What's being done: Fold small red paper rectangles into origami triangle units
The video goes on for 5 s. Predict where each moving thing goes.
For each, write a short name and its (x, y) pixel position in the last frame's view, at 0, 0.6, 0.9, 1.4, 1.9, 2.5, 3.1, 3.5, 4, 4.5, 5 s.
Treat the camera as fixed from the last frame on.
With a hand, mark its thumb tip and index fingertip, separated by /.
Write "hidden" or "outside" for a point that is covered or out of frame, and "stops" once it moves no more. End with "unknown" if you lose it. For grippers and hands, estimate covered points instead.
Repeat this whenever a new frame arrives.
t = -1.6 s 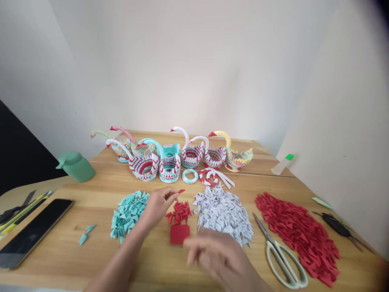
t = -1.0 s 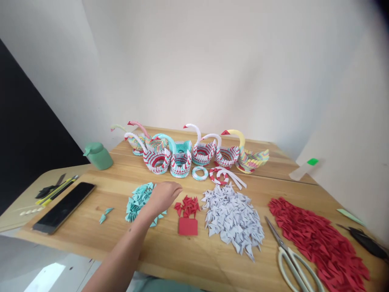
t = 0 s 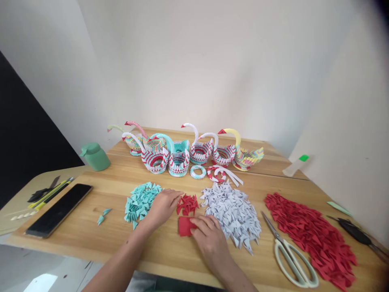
small red paper rectangle: (187, 225) (199, 217) (199, 210) (198, 205) (199, 205) stops
left hand: (180, 197)/(185, 195) (199, 210)/(200, 212) (198, 201)/(195, 204) (194, 200)/(193, 203) (198, 210)/(200, 201) (200, 210)/(200, 202) (200, 208)/(200, 203) (201, 208)/(199, 204) (200, 207)/(197, 215) stops
right hand: (195, 229)/(190, 234) (205, 213)/(202, 208) (213, 211)/(206, 205) (207, 208)/(204, 209) (208, 208)/(206, 211) (207, 207)/(204, 204) (207, 208)/(204, 205) (206, 208)/(203, 205) (206, 207)/(204, 205) (205, 209)/(201, 202) (204, 209)/(200, 204)

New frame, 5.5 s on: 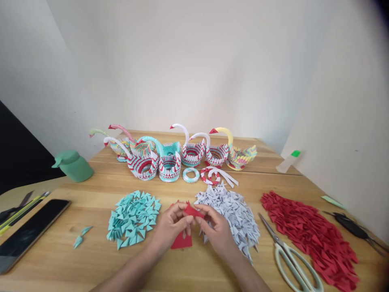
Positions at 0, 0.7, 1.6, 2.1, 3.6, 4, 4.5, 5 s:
small red paper rectangle: (193, 211) (189, 210) (188, 214) (190, 220) (191, 214) (192, 213) (192, 218) (193, 222)
left hand: (193, 214)/(190, 215) (186, 207)/(184, 217) (187, 207)/(182, 218) (189, 212)/(186, 222) (186, 220)/(187, 229) (187, 217)/(190, 225) (188, 221)/(188, 227) (192, 223)/(191, 229)
right hand: (198, 217)/(194, 208) (196, 218)/(192, 208) (194, 221)/(195, 233) (199, 220)/(189, 222) (195, 214)/(196, 219) (196, 214)/(191, 208) (195, 219)/(191, 215) (199, 219)/(196, 222)

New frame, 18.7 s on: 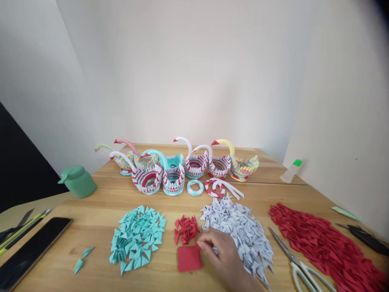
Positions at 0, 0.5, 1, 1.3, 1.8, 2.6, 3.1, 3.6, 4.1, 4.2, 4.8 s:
small red paper rectangle: hidden (197, 244) (201, 240) (200, 236) (200, 233) (201, 236) (200, 234) (196, 227) stops
right hand: (201, 240)/(201, 247) (203, 244)/(203, 251) (206, 236)/(204, 242) (204, 234)/(201, 233) (203, 233)/(203, 240) (206, 234)/(204, 242) (204, 233)/(202, 233) (205, 233)/(197, 230) (206, 236)/(196, 239) (206, 234)/(196, 237) (203, 230)/(204, 236)

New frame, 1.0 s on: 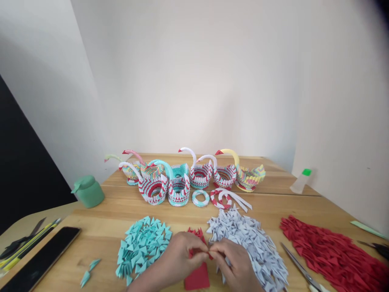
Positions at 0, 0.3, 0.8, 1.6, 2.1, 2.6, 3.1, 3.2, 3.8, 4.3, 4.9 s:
small red paper rectangle: (208, 255) (207, 250) (206, 247) (208, 250) (206, 247) (202, 240) stops
left hand: (205, 257)/(210, 262) (202, 250)/(205, 257) (204, 249)/(201, 256) (206, 251)/(205, 260) (204, 245)/(203, 254) (200, 238)/(200, 237) (203, 242)/(199, 255) (202, 241)/(198, 254) (201, 242)/(199, 259) (205, 247)/(202, 255) (202, 241)/(200, 244)
right hand: (213, 250)/(211, 257) (211, 248)/(208, 247) (210, 247)/(209, 255) (212, 248)/(211, 256) (211, 246)/(208, 247) (211, 247)/(203, 243) (213, 250)/(203, 254) (213, 248)/(202, 251) (209, 243)/(210, 250) (209, 245)/(209, 237) (209, 240)/(207, 237)

